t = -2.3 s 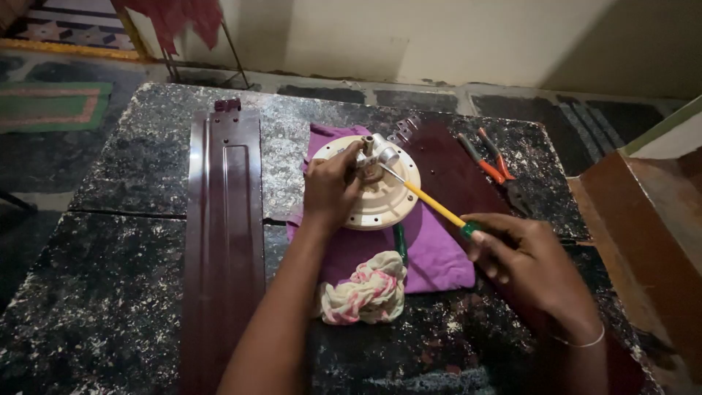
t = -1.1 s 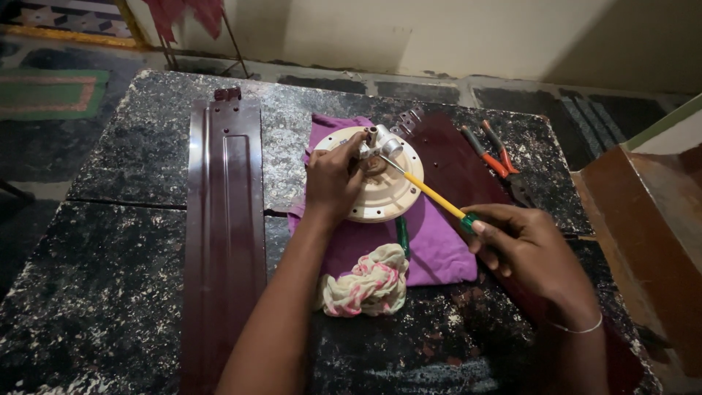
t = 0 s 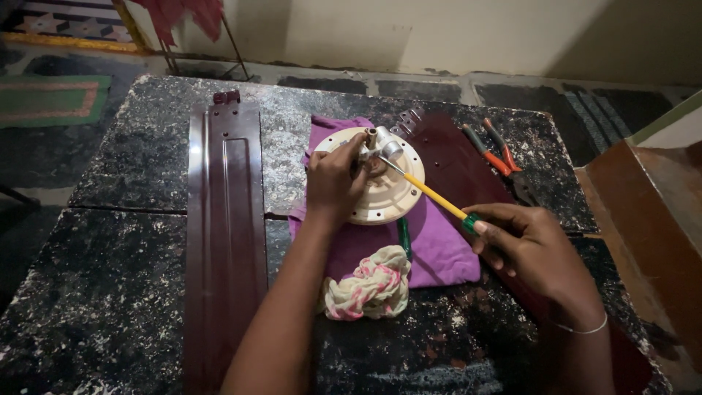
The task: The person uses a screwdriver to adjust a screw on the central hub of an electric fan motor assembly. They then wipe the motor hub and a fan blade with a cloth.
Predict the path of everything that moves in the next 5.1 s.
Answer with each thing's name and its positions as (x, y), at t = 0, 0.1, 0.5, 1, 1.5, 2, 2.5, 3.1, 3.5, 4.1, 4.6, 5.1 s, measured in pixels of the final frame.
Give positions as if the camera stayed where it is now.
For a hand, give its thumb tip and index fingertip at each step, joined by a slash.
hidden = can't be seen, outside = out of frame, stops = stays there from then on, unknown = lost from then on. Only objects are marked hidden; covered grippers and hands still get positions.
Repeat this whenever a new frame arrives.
right hand: (478, 225)/(467, 213) (478, 226)/(467, 215) (476, 228)/(465, 215) (474, 226)/(464, 216) (480, 229)/(471, 216) (477, 228)/(468, 216) (470, 233)/(468, 219) (470, 235)/(465, 218) (468, 232)/(464, 217) (464, 231)/(463, 214) (475, 222)/(483, 195) (460, 244)/(471, 219)

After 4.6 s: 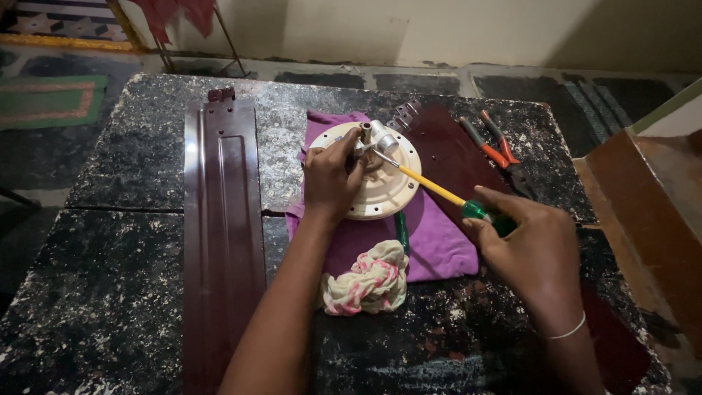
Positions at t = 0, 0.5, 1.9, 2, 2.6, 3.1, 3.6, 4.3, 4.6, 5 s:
right hand: (471, 215)/(479, 188) (457, 238)/(467, 212) (452, 219)/(467, 214) (456, 214)/(473, 207) (450, 220)/(469, 190) (459, 227)/(463, 198) (454, 223)/(464, 202) (461, 220)/(463, 195) (454, 213)/(466, 210) (468, 214)/(465, 188)

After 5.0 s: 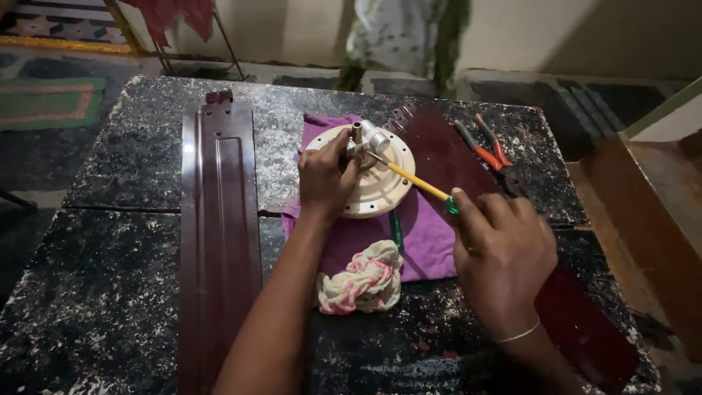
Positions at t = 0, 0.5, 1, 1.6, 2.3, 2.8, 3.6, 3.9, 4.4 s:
yellow-shaft screwdriver with green handle: (435, 192) (432, 203) (443, 190) (447, 185) (439, 208) (438, 210) (440, 210) (435, 214) (432, 211)
right hand: (461, 216)/(459, 190) (443, 231)/(457, 213) (464, 207)/(470, 187) (452, 213)/(461, 193) (452, 223)/(448, 216) (448, 226)/(449, 220) (447, 225)/(441, 217) (441, 230)/(435, 213) (435, 227)/(439, 213)

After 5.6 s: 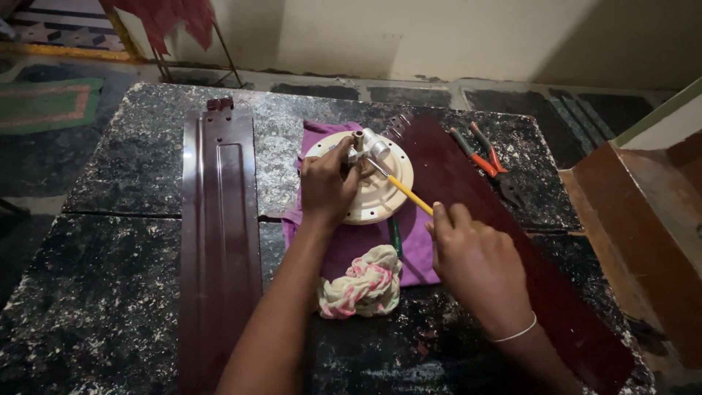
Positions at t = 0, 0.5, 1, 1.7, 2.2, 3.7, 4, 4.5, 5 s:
yellow-shaft screwdriver with green handle: (428, 210) (430, 209) (426, 212) (427, 207) (428, 215) (429, 204) (425, 207) (414, 222) (416, 212)
right hand: (432, 228)/(440, 206) (445, 227)/(443, 207) (441, 234)/(436, 209) (436, 230)/(435, 208) (439, 214)/(428, 215) (428, 208)/(430, 206) (430, 215)/(426, 200) (417, 217)/(400, 219) (411, 219)/(415, 209)

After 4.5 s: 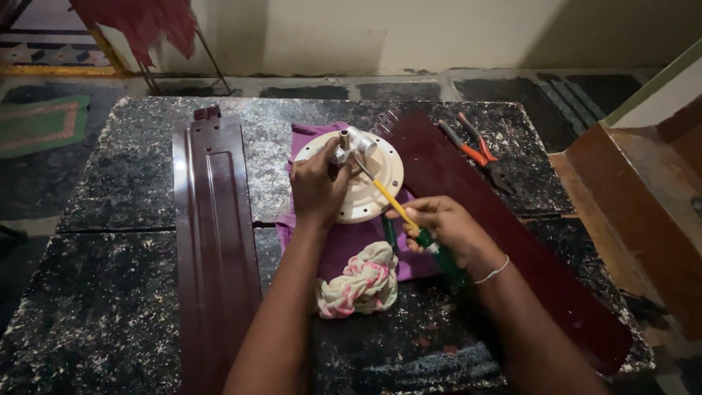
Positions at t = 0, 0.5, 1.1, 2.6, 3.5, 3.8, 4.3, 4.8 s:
yellow-shaft screwdriver with green handle: (406, 218) (407, 208) (414, 200) (394, 221) (394, 220) (410, 207) stops
right hand: (409, 212)/(392, 216) (402, 215)/(406, 205) (419, 213)/(409, 183) (392, 220)/(375, 215) (392, 204)/(377, 205) (403, 200)/(397, 193) stops

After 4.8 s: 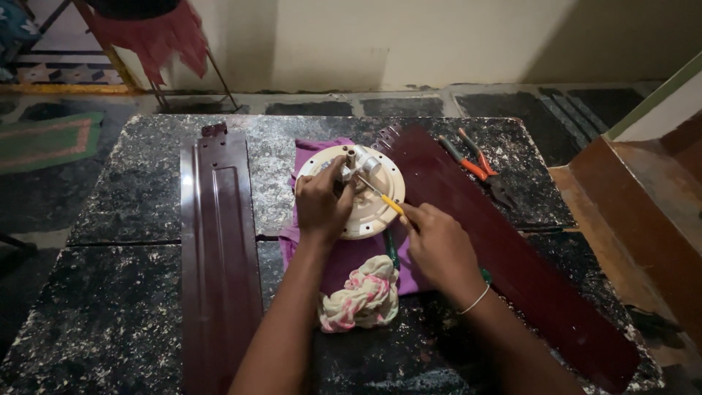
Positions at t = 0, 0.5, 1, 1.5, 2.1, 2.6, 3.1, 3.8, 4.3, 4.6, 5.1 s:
yellow-shaft screwdriver with green handle: (412, 219) (412, 217) (412, 218) (404, 219) (404, 224) (403, 223) (400, 236) (412, 215) (418, 213) (410, 214) (407, 214)
left hand: (352, 182)/(345, 157) (353, 181)/(344, 158) (354, 182)/(345, 157) (351, 181)/(342, 155) (353, 182)/(344, 156) (354, 182)/(344, 156) (355, 183)/(346, 157) (351, 184)/(343, 157) (360, 189)/(345, 151) (355, 188)/(341, 151) (365, 188)/(367, 177)
right hand: (406, 219)/(402, 208) (410, 222)/(405, 209) (407, 221)/(405, 206) (408, 226)/(392, 197) (396, 225)/(395, 205) (403, 220)/(393, 205) (399, 222)/(383, 228) (409, 215)/(399, 189) (409, 206)/(407, 181) (405, 214)/(398, 186) (404, 224)/(399, 207)

